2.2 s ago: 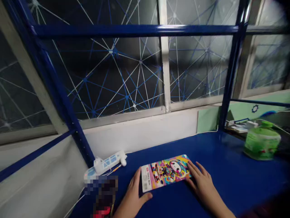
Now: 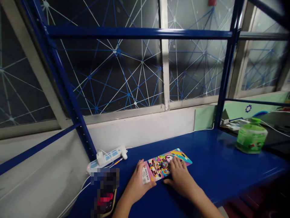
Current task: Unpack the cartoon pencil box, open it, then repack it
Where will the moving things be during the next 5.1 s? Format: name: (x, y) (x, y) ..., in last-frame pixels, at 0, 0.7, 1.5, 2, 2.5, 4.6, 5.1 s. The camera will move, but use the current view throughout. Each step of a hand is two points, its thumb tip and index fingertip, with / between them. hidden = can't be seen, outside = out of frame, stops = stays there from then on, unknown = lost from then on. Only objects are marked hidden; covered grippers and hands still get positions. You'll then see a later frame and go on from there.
cartoon pencil box with green interior: (161, 164) (159, 165) (162, 161) (162, 159) (160, 158) hidden (167, 181)
cartoon-printed cardboard backing card: (166, 165) (187, 156) (208, 147) hidden hidden (162, 173) (162, 173)
clear plastic blister tray: (161, 165) (161, 168) (165, 162) (164, 160) (164, 159) (161, 158) (161, 158)
left hand: (153, 181)/(145, 162) (152, 180)/(148, 161) (166, 164)/(160, 155) (155, 157)/(159, 156) (155, 164)/(157, 156) unknown
right hand: (165, 180)/(166, 162) (182, 165)/(176, 154) (203, 154)/(194, 146) unknown

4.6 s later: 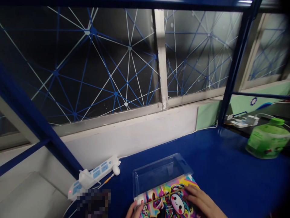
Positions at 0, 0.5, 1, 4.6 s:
cartoon pencil box with green interior: hidden (170, 212) (172, 217) (171, 212)

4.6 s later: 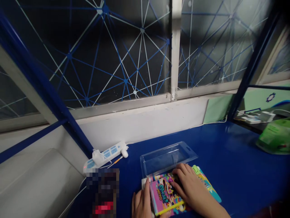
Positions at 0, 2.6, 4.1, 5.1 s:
cartoon pencil box with green interior: (176, 191) (177, 197) (178, 197) (173, 182)
right hand: (173, 181)/(173, 177) (212, 203)/(204, 181) (208, 201)/(203, 190) (202, 188)/(202, 166)

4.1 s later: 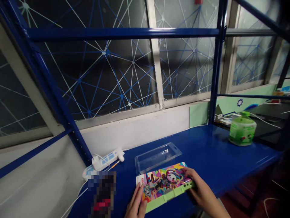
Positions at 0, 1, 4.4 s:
cartoon pencil box with green interior: (166, 186) (159, 171) (157, 156)
cartoon-printed cardboard backing card: (161, 173) (161, 173) (168, 157)
left hand: (140, 199)/(143, 187) (138, 183)/(127, 171) (146, 161)/(146, 155)
right hand: (189, 186)/(185, 178) (182, 174)/(181, 157) (163, 177)/(160, 172)

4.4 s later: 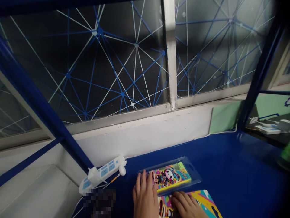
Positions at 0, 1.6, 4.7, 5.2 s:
cartoon pencil box with green interior: (167, 178) (165, 191) hidden hidden
cartoon-printed cardboard backing card: (188, 207) (236, 186) (172, 199) (170, 201)
clear plastic blister tray: (170, 177) (165, 189) hidden hidden
left hand: (152, 185)/(152, 173) (165, 191)/(169, 180) unknown
right hand: (175, 210)/(170, 201) (208, 166)/(215, 171) (208, 194)/(209, 198) (207, 200)/(211, 201)

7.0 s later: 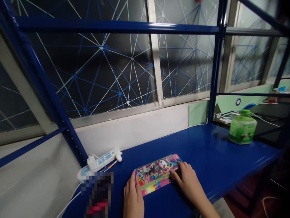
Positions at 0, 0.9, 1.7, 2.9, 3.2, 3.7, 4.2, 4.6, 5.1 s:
cartoon pencil box with green interior: (157, 172) (159, 172) (155, 168) hidden hidden hidden hidden (144, 177) (146, 170)
cartoon-printed cardboard backing card: (159, 180) (161, 179) (156, 160) (158, 169) (158, 170) (158, 170) (160, 171) (174, 165) (173, 157)
clear plastic blister tray: (158, 173) (160, 172) (156, 167) hidden hidden hidden hidden (140, 177) (142, 171)
left hand: (139, 181)/(134, 171) (142, 182)/(138, 176) (134, 179)/(131, 177) (133, 184)/(133, 180) (133, 185)/(135, 182) (132, 184)/(134, 180) (132, 184)/(130, 175) (132, 183)/(129, 175) (157, 166)/(151, 157)
right hand: (173, 169)/(175, 163) (175, 173)/(177, 162) (178, 163)/(178, 158) (178, 167)/(180, 160) (179, 170)/(176, 162) (176, 171)/(175, 163) (144, 195)/(143, 172) (167, 181)/(159, 165) (167, 173)/(159, 158)

